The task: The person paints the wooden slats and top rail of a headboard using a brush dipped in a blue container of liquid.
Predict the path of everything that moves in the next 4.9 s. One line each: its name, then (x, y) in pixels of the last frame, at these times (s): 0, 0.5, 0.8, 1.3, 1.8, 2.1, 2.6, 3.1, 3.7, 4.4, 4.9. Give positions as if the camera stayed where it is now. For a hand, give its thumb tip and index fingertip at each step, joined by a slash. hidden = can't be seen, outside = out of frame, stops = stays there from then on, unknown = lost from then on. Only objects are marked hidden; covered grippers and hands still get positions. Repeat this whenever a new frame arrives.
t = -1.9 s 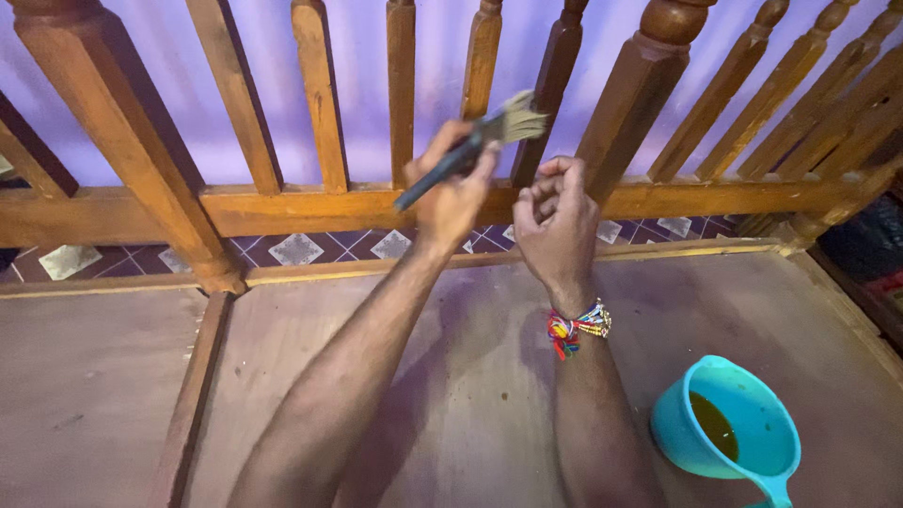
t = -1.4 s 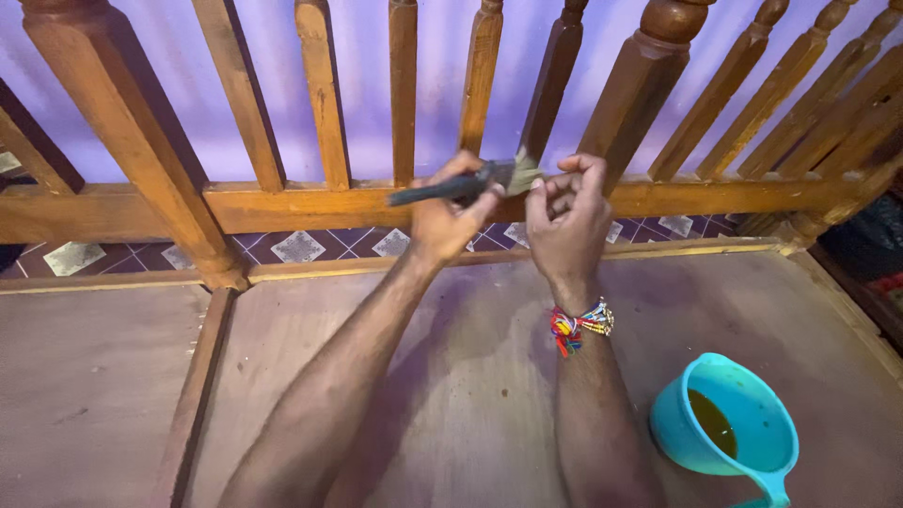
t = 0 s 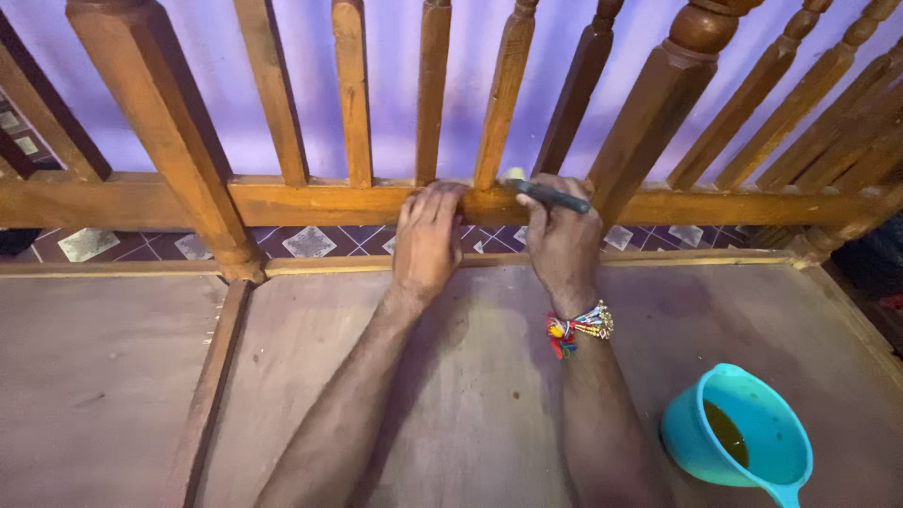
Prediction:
paintbrush with dark handle: (543, 192) (562, 185) (561, 192) (525, 221) (504, 200) (500, 179) (520, 158) (489, 169) (495, 175) (515, 191) (553, 186)
left hand: (438, 222)/(457, 184) (439, 217)/(412, 168) (438, 215)/(411, 168) (437, 215)/(408, 171) (435, 215)/(408, 172) (433, 218)/(411, 171) (415, 225)/(411, 169) (412, 227)/(409, 167) (415, 229)/(410, 167) (412, 221)/(409, 168) (419, 216)/(409, 167)
right hand: (528, 193)/(530, 184) (546, 183)/(558, 162) (528, 190)/(539, 166) (511, 201)/(522, 187) (482, 197)/(490, 169) (474, 178)/(484, 158) (486, 169)/(489, 175) (472, 172)/(476, 177) (482, 175)/(494, 167) (505, 177)/(517, 163) (533, 181)/(541, 173)

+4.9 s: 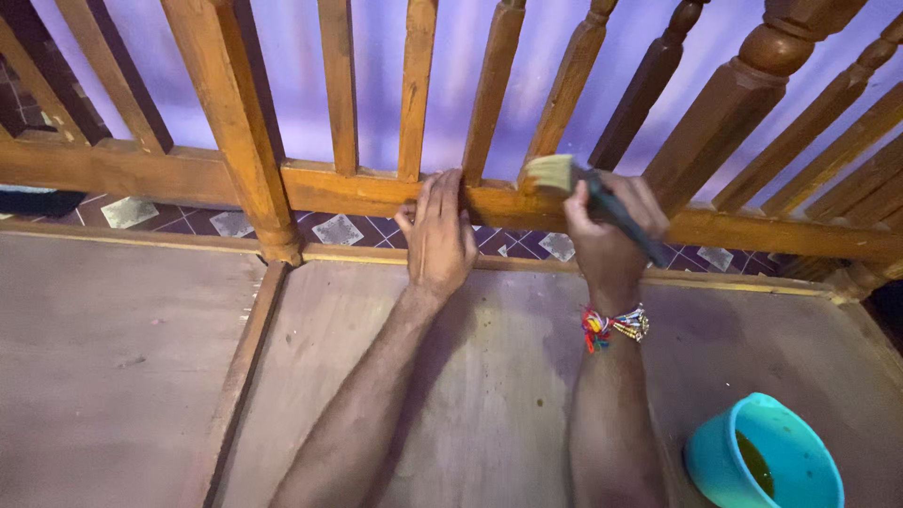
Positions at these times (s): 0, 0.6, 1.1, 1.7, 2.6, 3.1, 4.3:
paintbrush with dark handle: (600, 196) (559, 220) (580, 221) (569, 203) (613, 182) (564, 181) (583, 216)
right hand: (579, 190)/(588, 182) (542, 208)/(558, 208) (548, 220)/(568, 227) (547, 178)/(563, 183) (591, 174)/(620, 149) (547, 180)/(567, 142) (560, 205)/(557, 180)

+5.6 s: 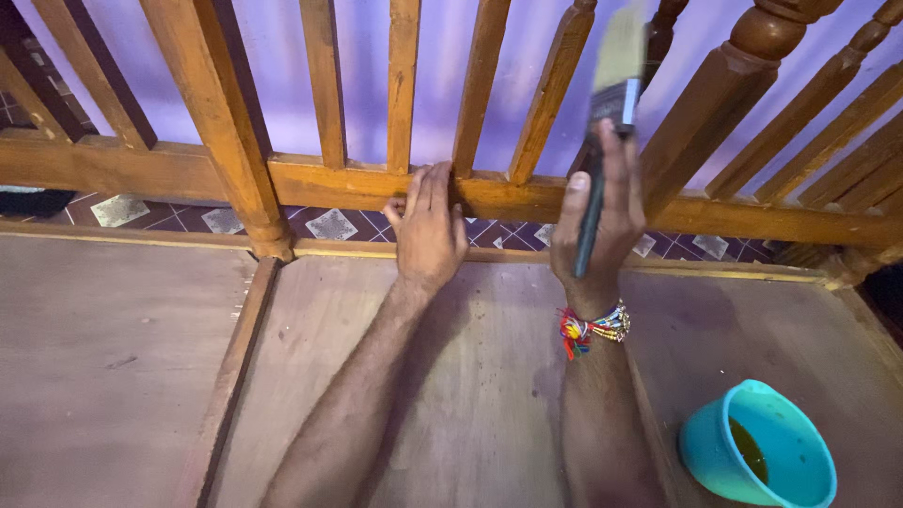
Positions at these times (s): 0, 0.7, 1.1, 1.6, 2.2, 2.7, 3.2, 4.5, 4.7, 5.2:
paintbrush with dark handle: (604, 134) (591, 124) (603, 125) (586, 143) (587, 121) (573, 145) (597, 119) (590, 155) (618, 140) (566, 193)
right hand: (589, 173)/(607, 130) (576, 158)/(594, 127) (596, 158)/(612, 125) (592, 172)/(596, 134) (585, 162)/(603, 119) (581, 177)/(587, 135) (592, 162)/(612, 120) (596, 182)/(596, 148) (613, 175)/(619, 148) (561, 202)/(561, 188)

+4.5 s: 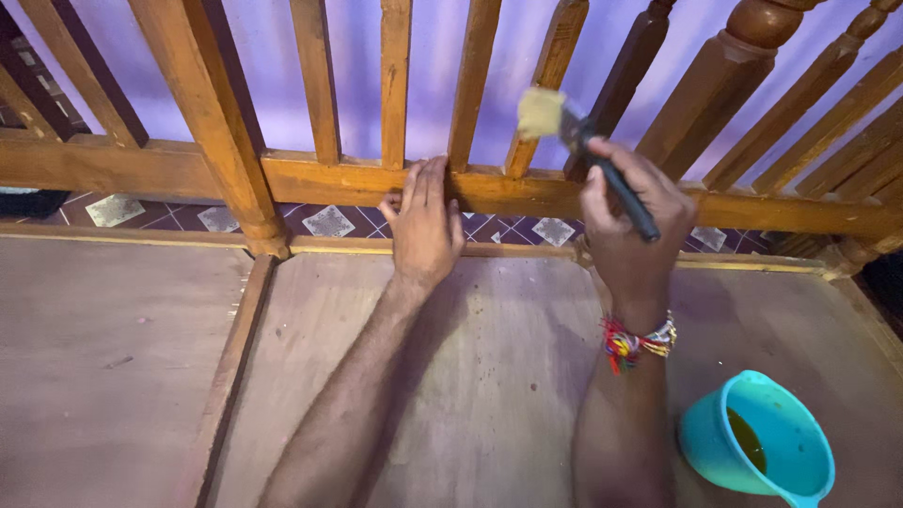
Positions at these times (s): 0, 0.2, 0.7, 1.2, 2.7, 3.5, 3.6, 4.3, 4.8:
paintbrush with dark handle: (588, 147) (617, 131) (564, 186) (526, 191) (881, 430) outside (847, 138) (613, 37) (609, 61)
right hand: (595, 174)/(595, 139) (612, 167)/(618, 139) (559, 195)/(560, 181) (520, 195)/(526, 176) outside outside (875, 178)/(887, 166) (598, 58)/(625, 52) (589, 77)/(607, 61)

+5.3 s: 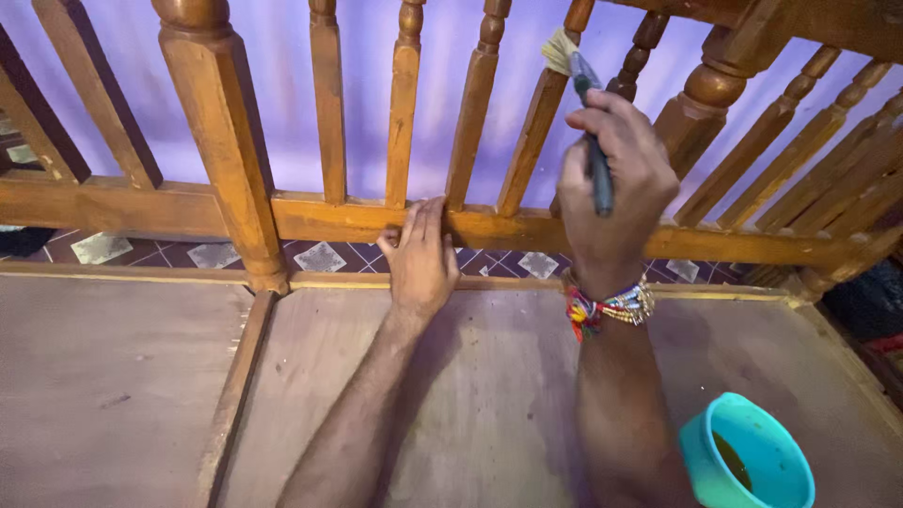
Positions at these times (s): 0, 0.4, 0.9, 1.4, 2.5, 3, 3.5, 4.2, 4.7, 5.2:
paintbrush with dark handle: (588, 106) (588, 105) (557, 117) (667, 93) (578, 133) (564, 92) (496, 193) (482, 183) (490, 182) (536, 198)
right hand: (586, 140)/(573, 112) (593, 136)/(570, 108) (565, 136)/(537, 105) (657, 107)/(682, 91) (571, 136)/(575, 128) (575, 109)/(569, 89) (493, 190)/(505, 169) (479, 204)/(489, 175) (489, 205)/(496, 172) (536, 199)/(538, 181)

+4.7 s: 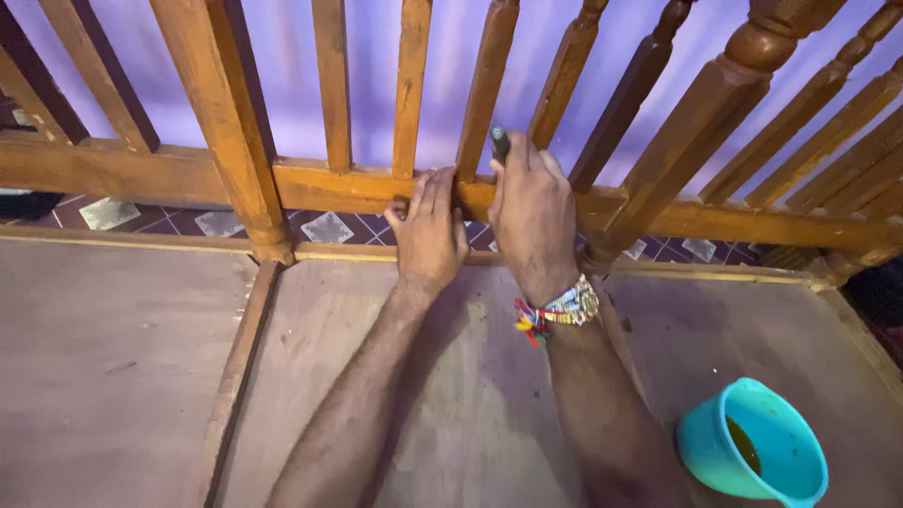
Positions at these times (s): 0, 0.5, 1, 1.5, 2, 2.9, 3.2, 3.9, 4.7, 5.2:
paintbrush with dark handle: (504, 152) (553, 170) (554, 179) (534, 180) (597, 180) (598, 189) (549, 224) (586, 203) (573, 176) (570, 169)
left hand: (453, 217)/(447, 168) (454, 216)/(448, 167) (456, 215)/(448, 168) (457, 215)/(448, 167) (454, 216)/(446, 168) (451, 217)/(444, 167) (452, 219)/(445, 169) (434, 228)/(444, 169) (442, 228)/(445, 169) (447, 222)/(446, 171)
right hand: (502, 178)/(510, 142) (553, 172)/(557, 151) (536, 177)/(541, 163) (530, 178)/(535, 157) (574, 189)/(578, 172) (585, 184)/(593, 171) (533, 216)/(549, 207) (580, 195)/(594, 192) (552, 175)/(563, 166) (564, 176)/(564, 155)

